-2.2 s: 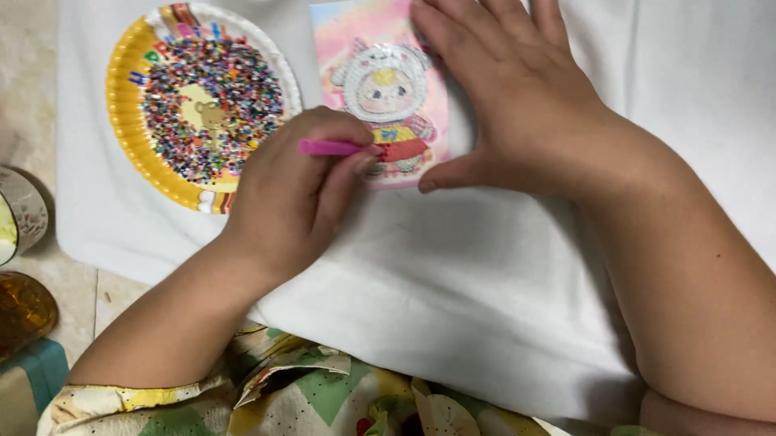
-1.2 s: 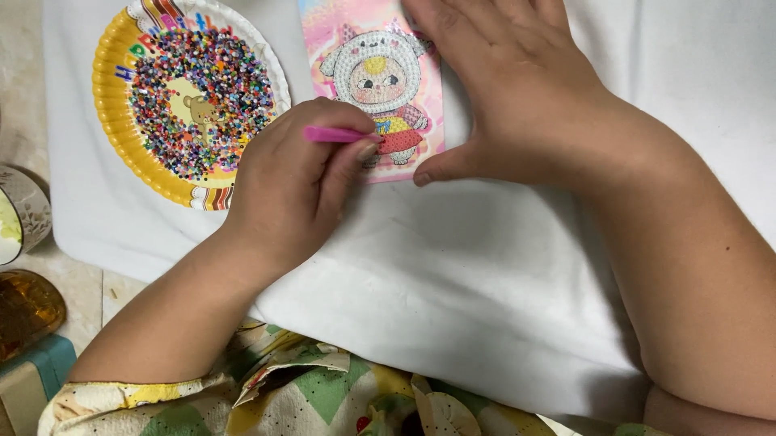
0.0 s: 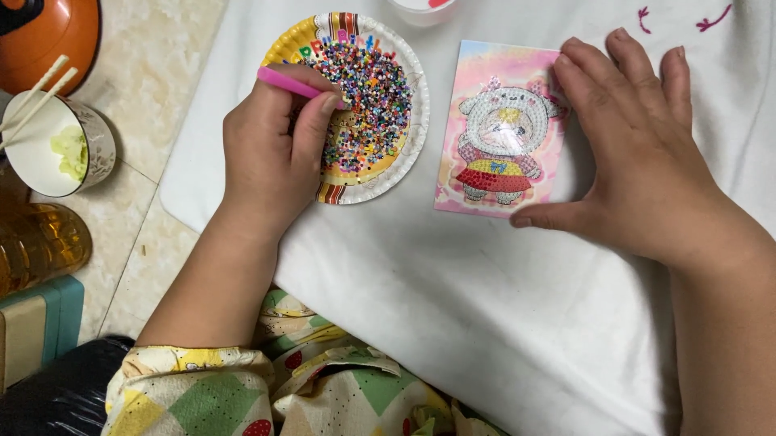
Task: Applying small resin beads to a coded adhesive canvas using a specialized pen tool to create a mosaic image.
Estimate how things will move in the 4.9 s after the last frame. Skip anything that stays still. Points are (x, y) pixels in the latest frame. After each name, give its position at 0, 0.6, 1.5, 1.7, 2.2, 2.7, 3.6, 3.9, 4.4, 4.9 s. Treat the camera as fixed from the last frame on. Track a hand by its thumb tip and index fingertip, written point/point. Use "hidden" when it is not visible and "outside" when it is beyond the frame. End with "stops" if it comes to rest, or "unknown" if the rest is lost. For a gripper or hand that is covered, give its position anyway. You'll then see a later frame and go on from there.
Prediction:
pink diamond painting pen: (302, 90) (318, 115) (468, 175) (466, 170) (230, 54) (293, 69) (272, 63) (233, 58) (233, 80) (234, 73)
left hand: (326, 93)/(327, 92) (351, 119)/(355, 113) (489, 184)/(486, 172) (488, 181)/(486, 172) (278, 54)/(262, 46) (324, 87)/(319, 78) (306, 70)/(299, 66) (264, 59)/(266, 58) (261, 86)/(261, 84) (269, 70)/(265, 72)

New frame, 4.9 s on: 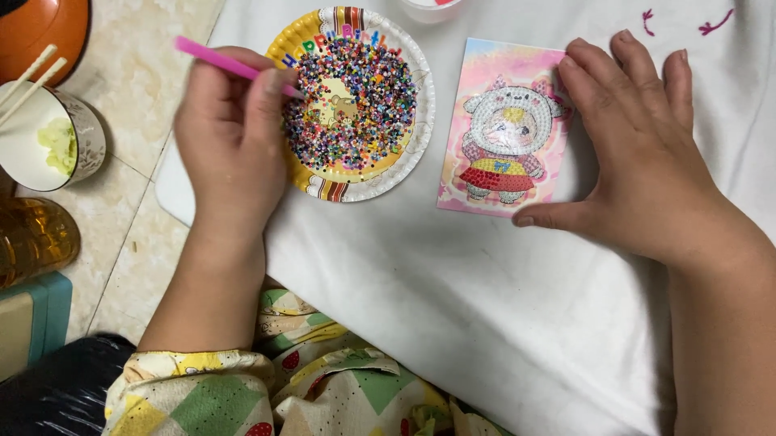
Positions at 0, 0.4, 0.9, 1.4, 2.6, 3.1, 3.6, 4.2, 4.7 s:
pink diamond painting pen: (239, 69) (211, 68) (261, 76) (258, 76) (478, 172) (482, 175) (217, 40) (267, 66) (266, 66)
left hand: (275, 67)/(270, 68) (250, 63)/(249, 64) (296, 79)/(289, 74) (292, 80)/(287, 73) (496, 185)/(495, 172) (501, 185)/(496, 177) (272, 35)/(262, 29) (298, 76)/(294, 65) (297, 75)/(293, 64)

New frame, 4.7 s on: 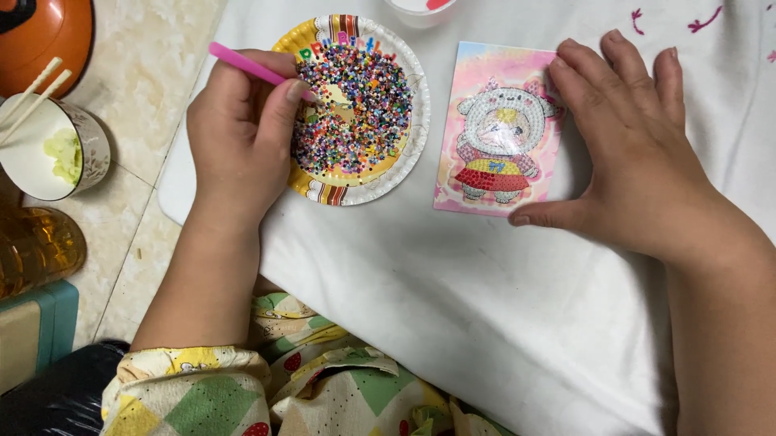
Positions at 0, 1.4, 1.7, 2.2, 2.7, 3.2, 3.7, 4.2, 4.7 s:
pink diamond painting pen: (263, 73) (481, 175) (477, 165) (467, 153) (467, 152) (467, 151) (461, 149) (408, 105) (230, 63)
left hand: (293, 80)/(289, 70) (500, 184)/(496, 177) (495, 181)/(488, 174) (488, 173)/(480, 167) (483, 173)/(475, 165) (481, 173)/(473, 165) (481, 175)/(472, 166) (439, 128)/(439, 113) (270, 70)/(259, 54)
right hand: (522, 227)/(551, 64) (509, 221)/(546, 74) (509, 213)/(549, 63) (516, 222)/(558, 60) (537, 225)/(596, 153) (569, 180)/(577, 184) (537, 222)/(555, 239) (527, 237)/(564, 62) (529, 231)/(559, 68)

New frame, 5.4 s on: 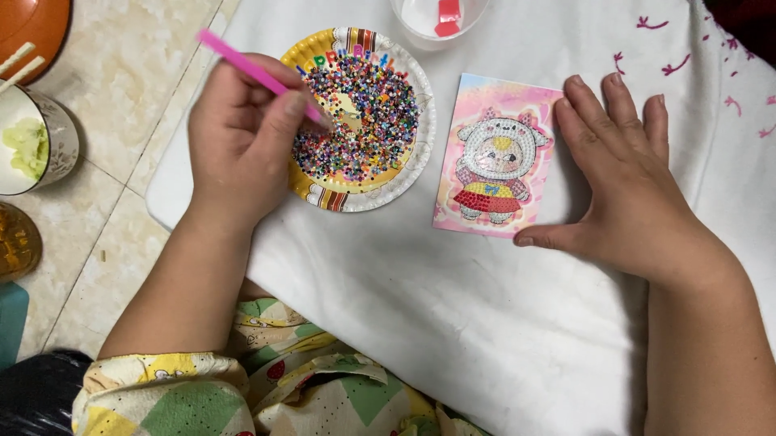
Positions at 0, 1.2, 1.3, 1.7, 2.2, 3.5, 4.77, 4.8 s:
pink diamond painting pen: (264, 79) (286, 97) (289, 98) (301, 109) (490, 171) (296, 51) (296, 83) (296, 83)
left hand: (298, 91)/(294, 80) (315, 112)/(310, 104) (315, 112)/(312, 107) (334, 122)/(328, 111) (501, 187)/(492, 182) (357, 55)/(335, 46) (324, 103)/(322, 88) (324, 103)/(322, 89)

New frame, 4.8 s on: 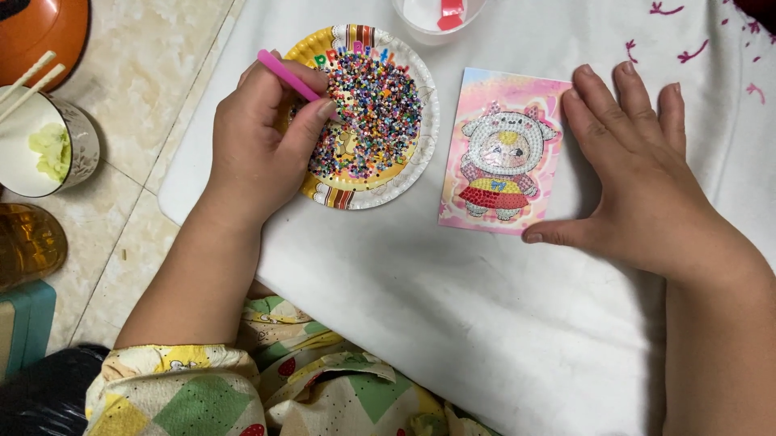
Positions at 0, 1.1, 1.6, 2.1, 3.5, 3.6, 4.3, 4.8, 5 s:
pink diamond painting pen: (297, 84) (293, 82) (310, 89) (322, 97) (307, 98) (310, 99) (288, 89) (310, 106) (320, 112)
left hand: (325, 102)/(323, 89) (324, 93)/(312, 78) (337, 102)/(335, 93) (355, 112)/(345, 100) (337, 115)/(331, 109) (339, 116)/(332, 110) (317, 101)/(309, 91) (341, 121)/(330, 115) (345, 126)/(336, 122)
right hand: (535, 242)/(567, 89) (647, 118)/(644, 127) (622, 116)/(624, 113) (620, 116)/(626, 119) (655, 105)/(653, 99) (652, 106)/(653, 98) (645, 108)/(645, 101) stops

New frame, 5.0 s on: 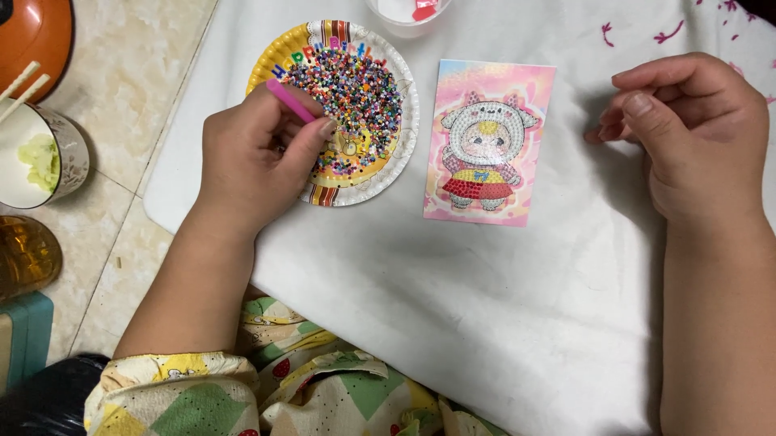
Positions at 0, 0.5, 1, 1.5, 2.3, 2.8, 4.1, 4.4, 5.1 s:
pink diamond painting pen: (298, 109) (286, 104) (293, 106) (296, 107) (286, 107) (464, 168) (454, 155) (242, 58) (279, 118)
left hand: (324, 123)/(315, 118) (323, 112)/(307, 108) (325, 113)/(314, 108) (329, 118)/(318, 111) (324, 115)/(316, 103) (480, 186)/(475, 177) (480, 174)/(478, 163) (292, 63)/(273, 57) (313, 134)/(301, 127)
right hand: (625, 93)/(625, 83) (622, 92)/(624, 84) (625, 93)/(624, 84) (625, 94)/(623, 85) (591, 124)/(609, 86) (513, 229)/(528, 80) (510, 228)/(524, 83) (518, 229)/(529, 78) (521, 226)/(527, 86)

